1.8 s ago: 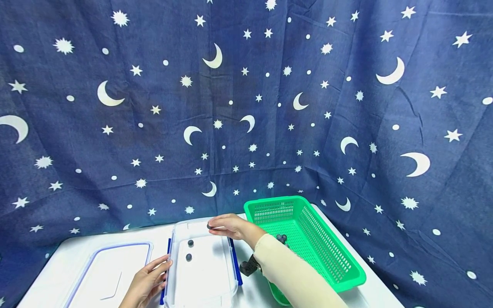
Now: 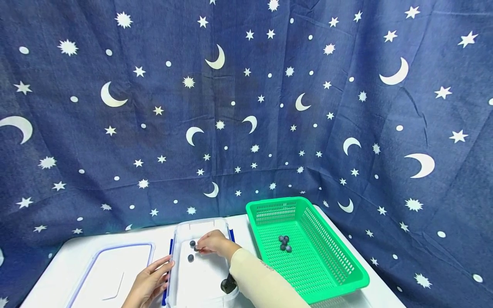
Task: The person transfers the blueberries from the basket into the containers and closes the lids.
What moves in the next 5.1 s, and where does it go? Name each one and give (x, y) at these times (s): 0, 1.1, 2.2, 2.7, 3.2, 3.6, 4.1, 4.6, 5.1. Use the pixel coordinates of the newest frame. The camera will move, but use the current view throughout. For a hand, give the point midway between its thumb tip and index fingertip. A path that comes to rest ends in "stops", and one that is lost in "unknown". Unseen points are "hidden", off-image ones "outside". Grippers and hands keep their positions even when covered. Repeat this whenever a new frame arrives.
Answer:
blueberry: (196, 248) (183, 249) stops
right hand: (197, 249) (228, 206) (288, 224) (288, 235) stops

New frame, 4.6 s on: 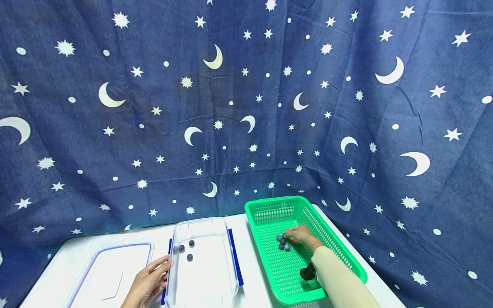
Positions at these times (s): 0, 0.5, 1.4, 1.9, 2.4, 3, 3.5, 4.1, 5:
blueberry: (284, 236) (284, 233) (277, 227) (270, 226) (264, 225) (257, 224) (255, 222) (244, 221) (233, 222)
right hand: (286, 238) (286, 235) (277, 229) (271, 226) (265, 225) (258, 225) (255, 223) (245, 223) (234, 223)

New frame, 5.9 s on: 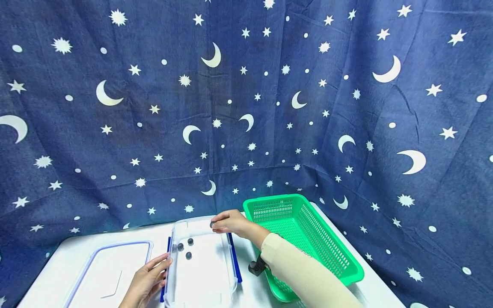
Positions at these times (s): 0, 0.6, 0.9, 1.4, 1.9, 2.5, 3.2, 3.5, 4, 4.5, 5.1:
blueberry: (212, 224) (199, 230) (194, 237) (196, 247) (200, 239) stops
right hand: (212, 226) (198, 232) (194, 242) (196, 251) (198, 233) (259, 201) (277, 228) (277, 234) (277, 236) (278, 232) (277, 227)

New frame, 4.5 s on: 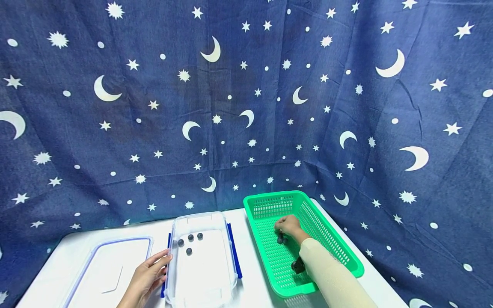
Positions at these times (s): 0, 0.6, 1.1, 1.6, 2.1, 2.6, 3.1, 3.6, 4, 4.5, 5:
blueberry: (277, 229) (276, 223) (272, 221) (265, 218) (255, 215) (246, 210) (235, 210) (219, 214) (206, 217) (197, 225) (196, 237)
right hand: (278, 229) (277, 224) (271, 221) (263, 222) (255, 215) (246, 210) (235, 211) (218, 215) (206, 218) (197, 229) (197, 240)

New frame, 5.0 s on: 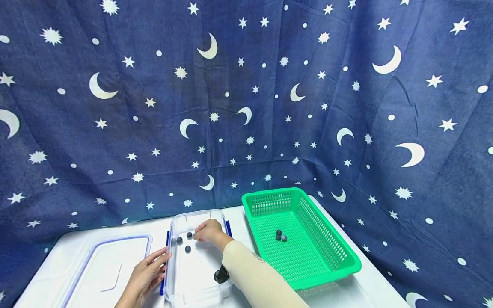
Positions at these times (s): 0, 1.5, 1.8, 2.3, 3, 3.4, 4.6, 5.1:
blueberry: (279, 232) (279, 232) (279, 232) (279, 232) (279, 231) (278, 217) (261, 210) (250, 210)
right hand: (195, 238) (275, 208) (281, 225) (279, 233) (279, 229) (279, 216) (263, 210) (251, 210)

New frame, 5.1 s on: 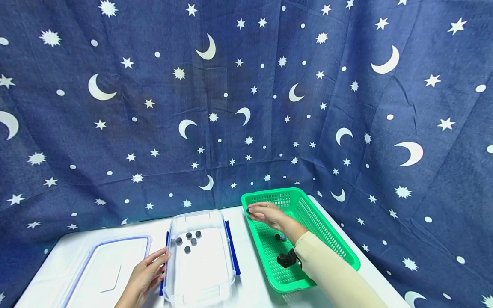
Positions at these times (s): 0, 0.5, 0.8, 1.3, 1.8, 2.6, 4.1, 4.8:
blueberry: (249, 210) (240, 210) (234, 210) (223, 211) (206, 218) (196, 238) (200, 252) (200, 252)
right hand: (251, 210) (241, 209) (235, 209) (224, 210) (207, 217) (195, 240) (281, 220) (284, 240)

